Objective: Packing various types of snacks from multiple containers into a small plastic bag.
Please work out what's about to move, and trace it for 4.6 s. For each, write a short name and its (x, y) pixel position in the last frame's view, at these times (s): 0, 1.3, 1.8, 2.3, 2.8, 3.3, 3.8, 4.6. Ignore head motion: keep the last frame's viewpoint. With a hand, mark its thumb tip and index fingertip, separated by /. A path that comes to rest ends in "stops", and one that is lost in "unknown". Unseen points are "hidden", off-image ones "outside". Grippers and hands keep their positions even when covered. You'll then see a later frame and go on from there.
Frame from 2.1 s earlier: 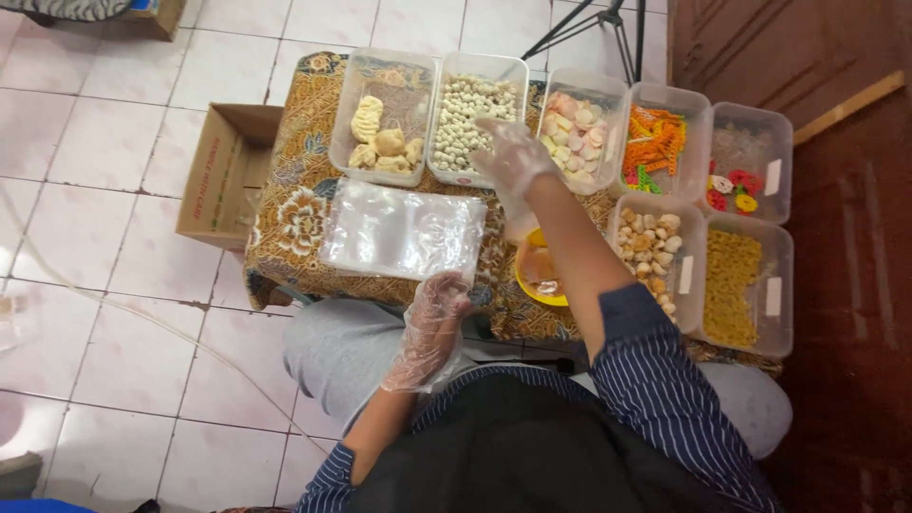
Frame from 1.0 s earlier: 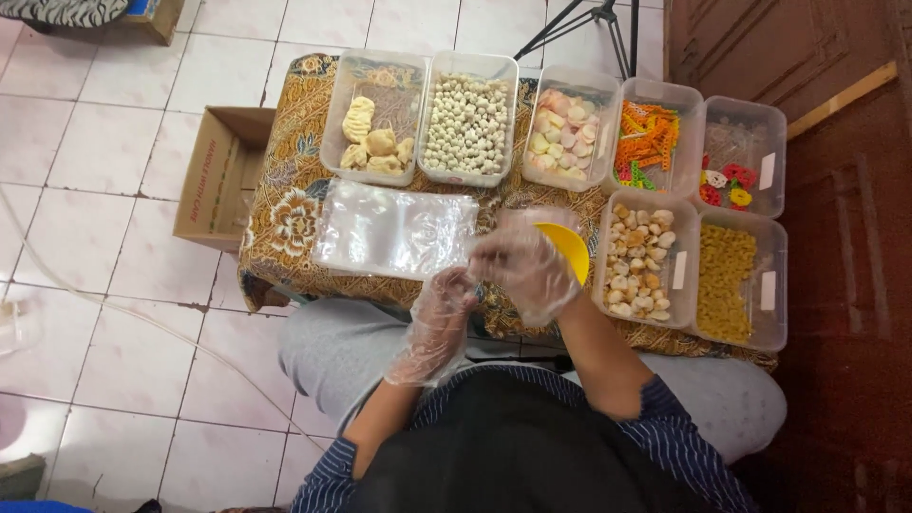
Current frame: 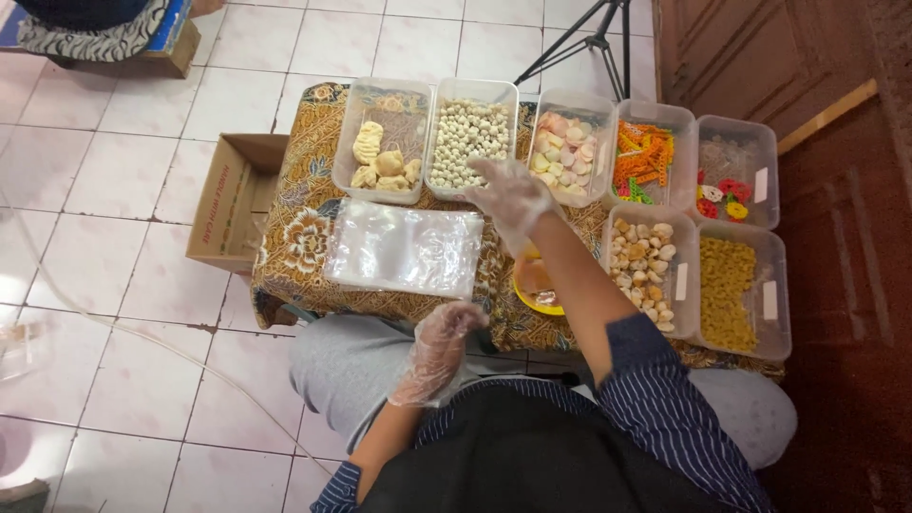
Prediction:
small clear bag of white round snacks: (459, 322) (478, 307) (462, 317) (446, 312) (449, 305) (461, 296) (484, 311) (457, 312)
left hand: (485, 311)/(489, 308) (490, 306)/(479, 286) (484, 314)/(481, 309) (461, 312)/(453, 291) (459, 306)/(455, 283) (480, 306)/(466, 279) (502, 312)/(485, 289) (477, 315)/(466, 294)
right hand: (486, 212)/(456, 196) (480, 329)/(484, 317) (476, 308)/(477, 292) (475, 185)/(481, 182) (464, 185)/(459, 178) (473, 273)/(472, 267) (515, 304)/(504, 304) (491, 213)/(471, 200)

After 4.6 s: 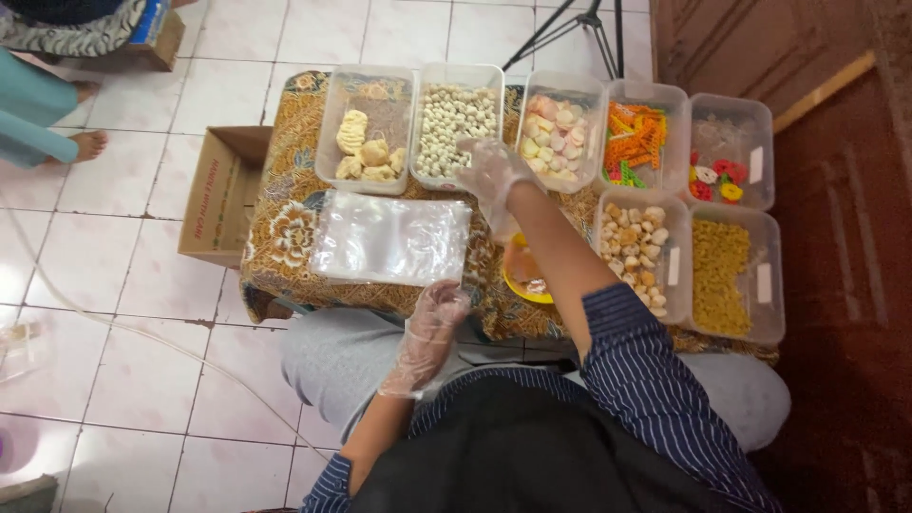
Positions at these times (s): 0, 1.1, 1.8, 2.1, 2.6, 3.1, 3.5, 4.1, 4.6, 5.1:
small clear bag of white round snacks: (447, 299) (460, 300) (443, 316) (465, 329) (534, 336) (570, 332) (577, 347) (562, 340) (552, 321) (548, 318)
left hand: (468, 303)/(456, 281) (467, 302)/(454, 279) (419, 279)/(463, 280) (442, 292)/(492, 292) (539, 339)/(534, 314) (581, 338)/(573, 322) (571, 351)/(565, 331) (565, 325)/(569, 310) (555, 317)/(546, 302) (552, 314)/(539, 301)
right hand: (481, 198)/(460, 185) (465, 278)/(467, 284) (480, 295)/(440, 276) (511, 289)/(474, 275) (540, 327)/(535, 315) (579, 316)/(571, 315) (581, 334)/(571, 330) (559, 338)/(549, 327) (555, 320)/(554, 314) (553, 310)/(551, 311)

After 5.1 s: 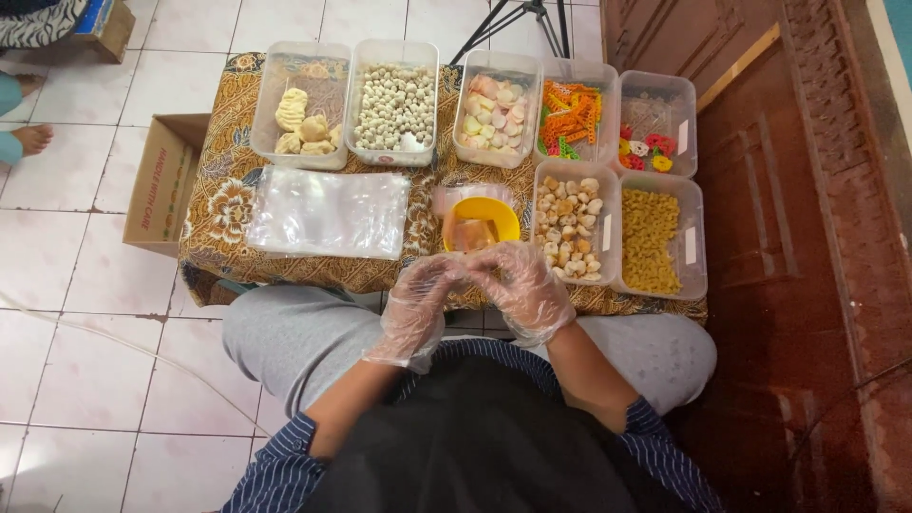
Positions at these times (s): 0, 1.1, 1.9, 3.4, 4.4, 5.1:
small clear bag of white round snacks: (463, 271) (359, 235) (332, 218) stops
small empty clear plastic bag: hidden hidden (475, 195) (464, 236) (422, 245) (462, 288)
left hand: (475, 273)/(464, 262) (354, 217)/(352, 213) (317, 254)/(303, 215) (440, 240)/(438, 239) (415, 246)/(410, 241) (453, 297)/(462, 288)
right hand: (468, 263)/(468, 265) (500, 261)/(496, 258) (490, 182)/(490, 182) (487, 235)/(484, 235) (477, 197)/(476, 196) (463, 280)/(468, 285)

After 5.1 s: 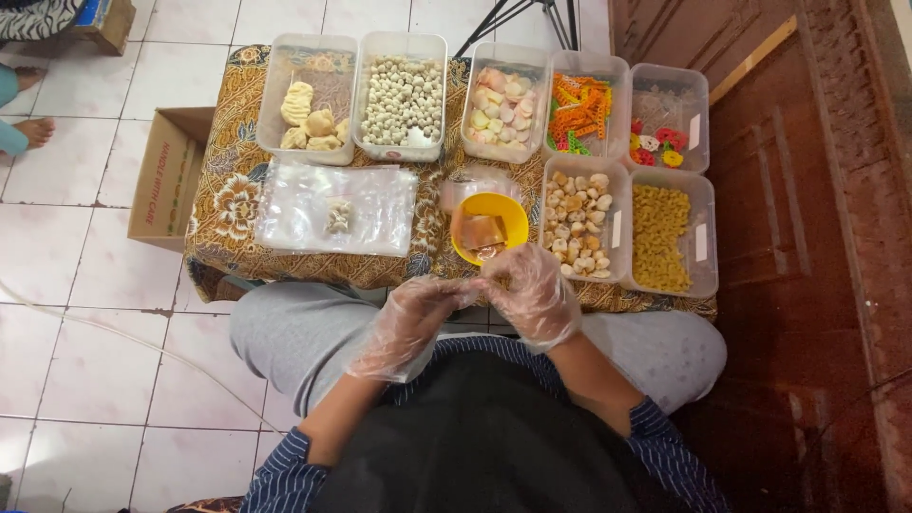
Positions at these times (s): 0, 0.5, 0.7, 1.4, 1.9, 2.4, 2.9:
small empty clear plastic bag: (475, 288) (470, 295) (472, 297) (486, 289) (488, 284) (491, 301) (482, 319)
left hand: (465, 297)/(474, 287) (470, 302)/(471, 292) (480, 304)/(477, 298) (490, 312)/(491, 269) (476, 298)/(475, 269) (478, 320)/(488, 296) (481, 332)/(491, 303)
right hand: (476, 280)/(480, 285) (462, 296)/(468, 284) (466, 298)/(471, 289) (479, 289)/(484, 284) (499, 282)/(490, 267) (484, 311)/(474, 304) (487, 332)/(470, 335)

